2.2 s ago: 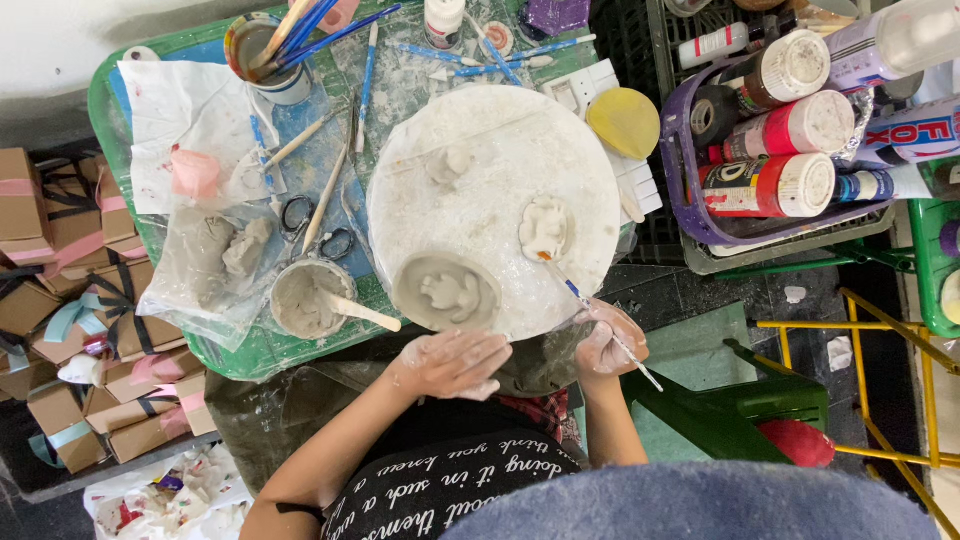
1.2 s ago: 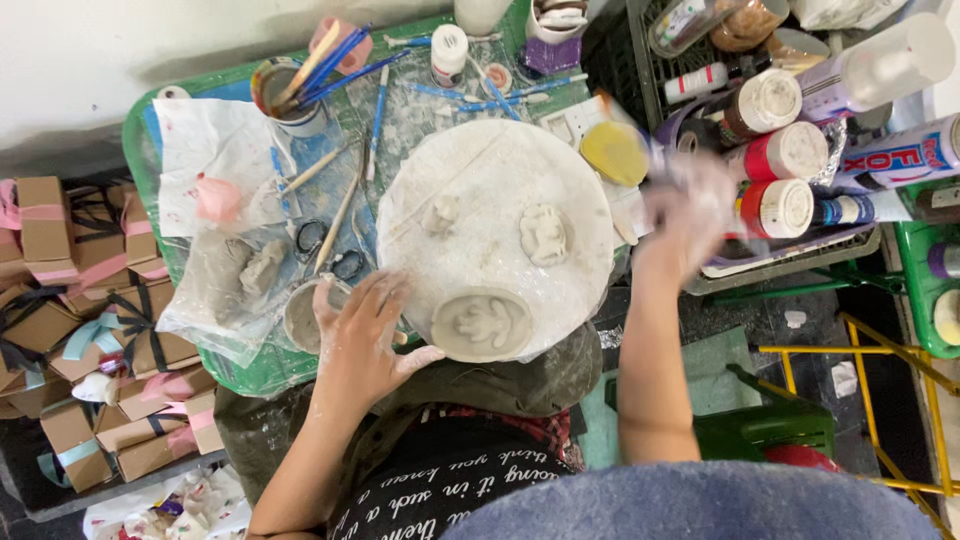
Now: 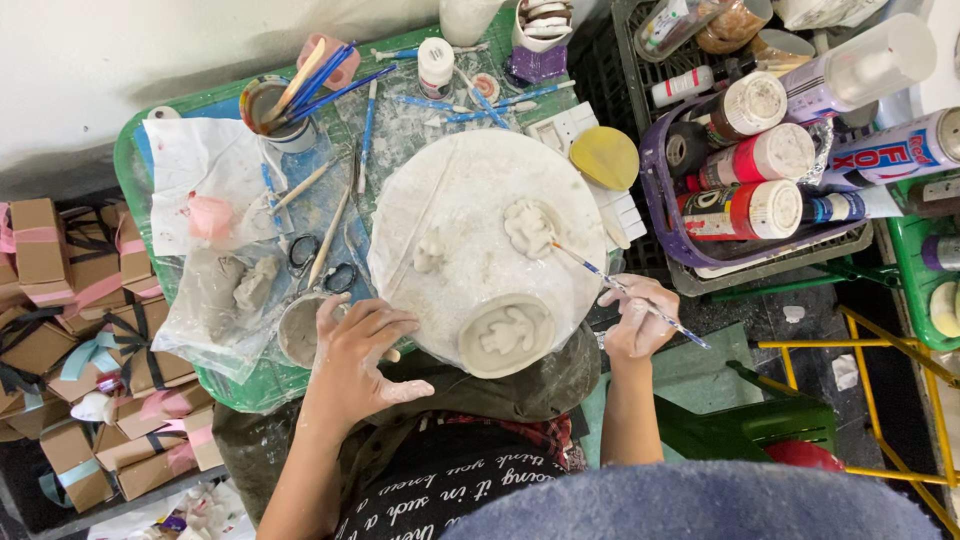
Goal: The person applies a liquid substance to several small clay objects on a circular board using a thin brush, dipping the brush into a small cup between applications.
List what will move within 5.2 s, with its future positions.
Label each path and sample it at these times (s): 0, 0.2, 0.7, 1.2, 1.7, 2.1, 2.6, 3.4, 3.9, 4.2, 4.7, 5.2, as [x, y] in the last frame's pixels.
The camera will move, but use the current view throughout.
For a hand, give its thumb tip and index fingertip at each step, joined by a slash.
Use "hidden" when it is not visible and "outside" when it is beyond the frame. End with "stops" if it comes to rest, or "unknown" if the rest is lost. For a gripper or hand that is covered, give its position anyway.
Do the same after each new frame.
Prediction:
thin blue paintbrush: [629, 294] [623, 296] [637, 297] [616, 282] [619, 297] [606, 301] [625, 305] [630, 275] [627, 293] [628, 289] [658, 303] [640, 297]
right hand: [637, 302]/[637, 287] [627, 301]/[629, 288] [641, 303]/[645, 290] [617, 283]/[618, 275] [620, 291]/[621, 285] [606, 302]/[610, 291] [640, 307]/[639, 297] [646, 277]/[640, 273] [639, 298]/[637, 286] [643, 294]/[640, 282] [655, 301]/[656, 287] [642, 298]/[646, 288]

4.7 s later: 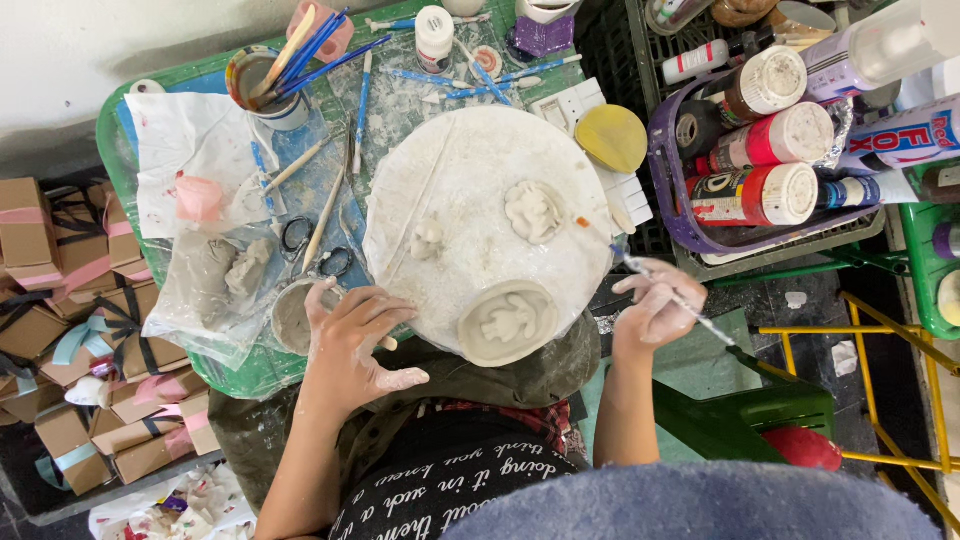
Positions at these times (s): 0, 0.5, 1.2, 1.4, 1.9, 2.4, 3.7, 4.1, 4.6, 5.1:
thin blue paintbrush: [660, 288] [641, 282] [625, 282] [647, 281] [579, 283] [587, 237] hidden [623, 27] [601, 195] [599, 195]
flat wooden modeling tool: [389, 342] [389, 342] [389, 342] [389, 342] [389, 342] [389, 342] [389, 342] [389, 342] [327, 310] [266, 271]
left hand: [437, 378]/[409, 315] [437, 378]/[410, 316] [437, 375]/[409, 315] [436, 378]/[409, 316] [436, 379]/[410, 315] [435, 381]/[409, 319] [434, 380]/[409, 320] [441, 364]/[410, 313] [363, 304]/[336, 304] [306, 269]/[246, 255]
right hand: [657, 286]/[658, 272] [644, 283]/[649, 273] [642, 279]/[640, 274] [648, 276]/[650, 270] [568, 273]/[580, 271] [570, 228]/[573, 227] unknown

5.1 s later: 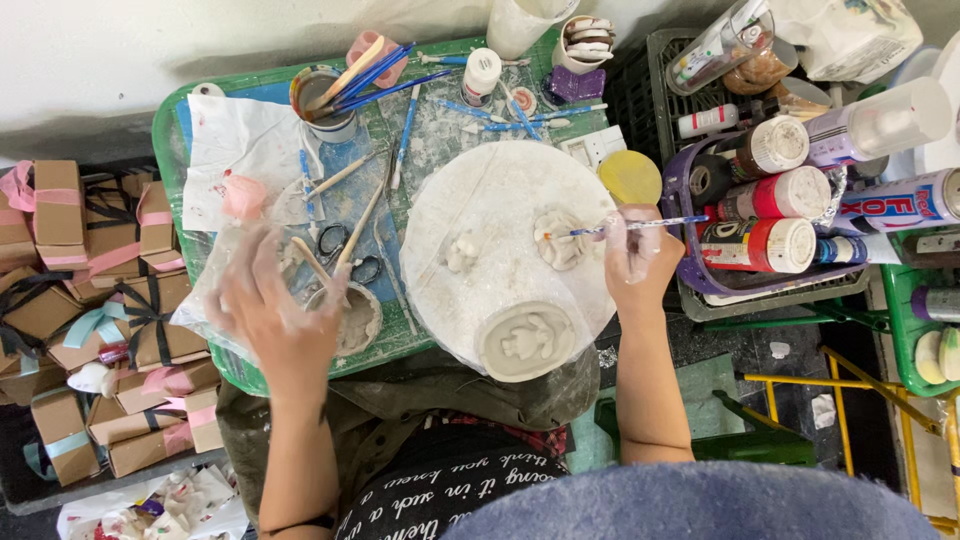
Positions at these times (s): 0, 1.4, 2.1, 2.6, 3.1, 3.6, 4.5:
thin blue paintbrush: [624, 226] [620, 231] [628, 224] [605, 253] [570, 260] [599, 238] outside
oval clay dish with figure: [525, 341] [587, 278] [590, 273] [584, 215] [580, 207] [558, 188] [558, 188]
round sculpted clay piece: [559, 239] [511, 209] [511, 213] [487, 222] [484, 228] [475, 234] [475, 234]
small clay figurine: [461, 252] [498, 315] [506, 317] [541, 316] [550, 311] [552, 301] [552, 301]
left hand: [350, 269]/[298, 251] [426, 307]/[418, 278] [428, 310]/[420, 283] [428, 310]/[415, 285] [431, 317]/[425, 300] [432, 322]/[426, 307] [433, 319]/[429, 310]
right hand: [606, 215]/[609, 214] [617, 227]/[616, 226] [623, 215]/[620, 214] [595, 249]/[602, 246] [549, 255]/[556, 252] [571, 233]/[576, 230] outside

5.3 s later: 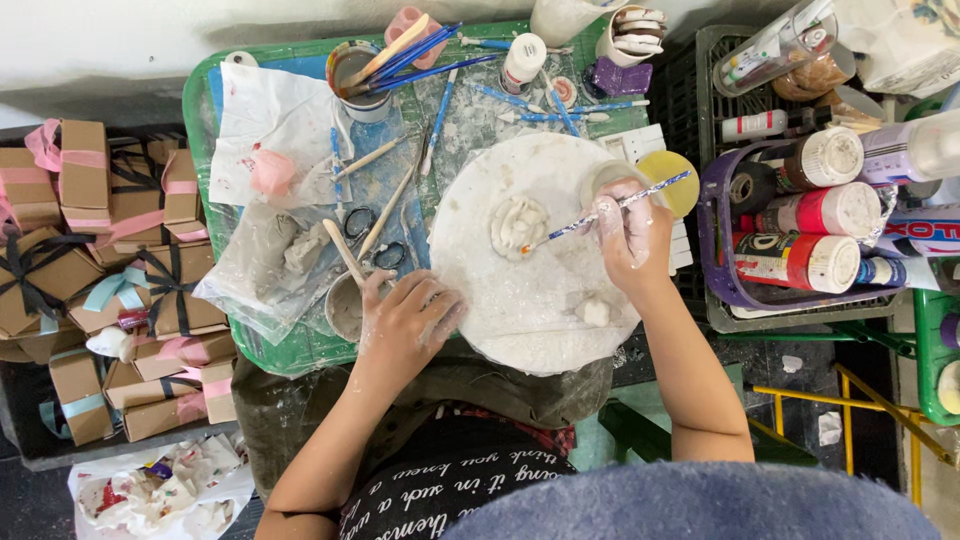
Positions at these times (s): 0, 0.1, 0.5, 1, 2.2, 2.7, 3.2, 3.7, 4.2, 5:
thin blue paintbrush: [606, 210] [606, 208] [617, 207] [628, 235] [578, 318] [587, 322] [594, 308] [600, 315] [602, 314] [636, 314]
oval clay dish with figure: [612, 186] [612, 186] [612, 186] [612, 186] [612, 186] [612, 186] [586, 175] [565, 167] [558, 166] [551, 162]
round sculpted clay piece: [519, 228] [519, 228] [519, 228] [519, 228] [519, 228] [519, 228] [507, 253] [505, 263] stops
small clay figurine: [594, 310] [594, 310] [594, 310] [594, 310] [594, 310] [594, 310] [615, 283] [618, 268] [621, 261] [620, 254]
left hand: [458, 311]/[455, 302] [459, 311]/[455, 302] [458, 313]/[455, 304] [459, 315]/[457, 306] [468, 341]/[466, 328] [472, 337]/[465, 330] [471, 338]/[465, 317] [462, 327]/[456, 302] [460, 327]/[457, 305] [462, 327]/[459, 310]
right hand: [605, 199]/[600, 204] [604, 197]/[599, 202] [617, 193]/[609, 199] [624, 228]/[625, 228] [578, 309]/[584, 311] [586, 315]/[592, 311] [598, 306]/[605, 300] [605, 309]/[603, 302] [615, 311]/[610, 304] [637, 309]/[626, 303]

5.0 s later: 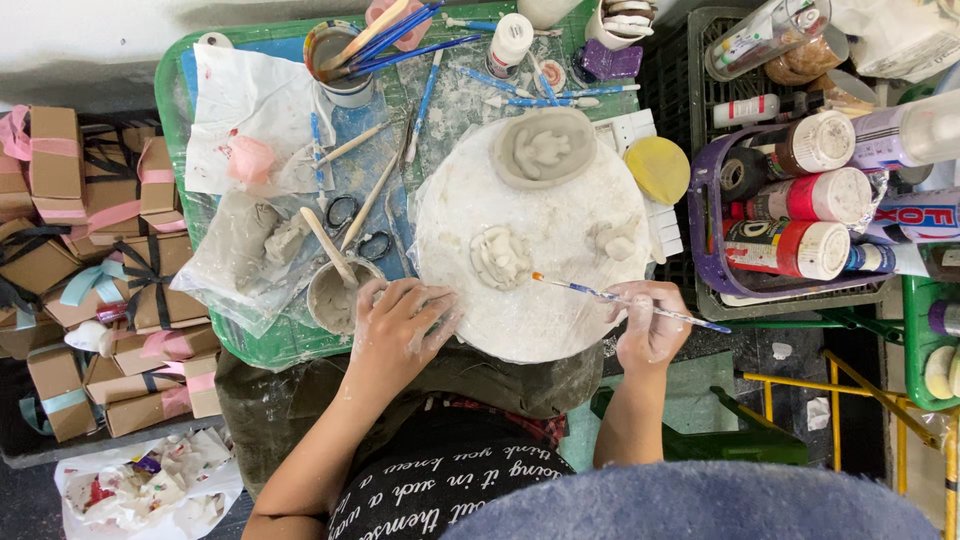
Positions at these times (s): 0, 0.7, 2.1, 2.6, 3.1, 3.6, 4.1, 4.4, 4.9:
thin blue paintbrush: [630, 303] [612, 302] [666, 237] [637, 223] [612, 214] [623, 196] [625, 197] [628, 195] [714, 115]
small clay figurine: [614, 241] [614, 241] [622, 241] [595, 220] [578, 222] [585, 216] stops
left hand: [453, 317]/[451, 301] [454, 315]/[451, 300] [450, 312]/[449, 298] [450, 312]/[450, 298] [449, 311]/[449, 299] [450, 310]/[448, 299] [449, 309]/[447, 299] [448, 311]/[448, 298] [541, 260]/[540, 211]
right hand: [632, 298]/[621, 292] [628, 299]/[617, 293] [605, 255]/[653, 236] [583, 233]/[622, 204] [568, 236]/[595, 202] [569, 233]/[608, 199] [570, 234]/[609, 197] [571, 234]/[608, 198] [729, 117]/[715, 112]

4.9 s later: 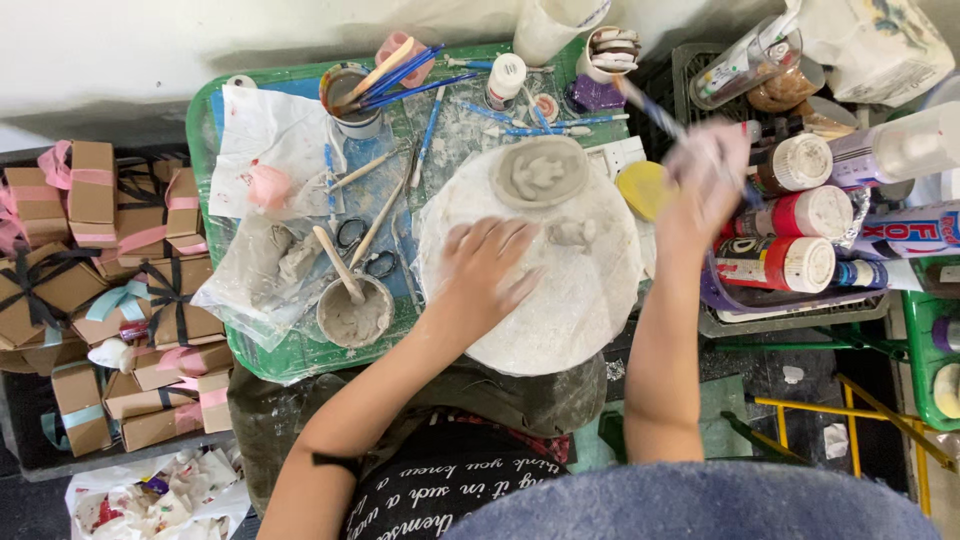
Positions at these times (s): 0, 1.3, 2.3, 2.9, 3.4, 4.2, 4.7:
thin blue paintbrush: [687, 143] [658, 276] [669, 261] [667, 252] [724, 282] [651, 298] [725, 279]
oval clay dish with figure: [540, 172] [540, 172] [540, 172] [540, 172] [540, 172] [510, 181] [510, 181]
left hand: [532, 277]/[530, 231] [550, 261]/[553, 227] [503, 319]/[488, 268] [505, 321]/[489, 271] [500, 337]/[482, 283] [469, 325]/[449, 273] [462, 331]/[453, 303]
right hand: [700, 144]/[688, 139] [665, 272]/[663, 266] [657, 249]/[656, 244] [650, 238]/[650, 235] [748, 290]/[742, 275] [649, 298]/[666, 292] [725, 297]/[729, 285]

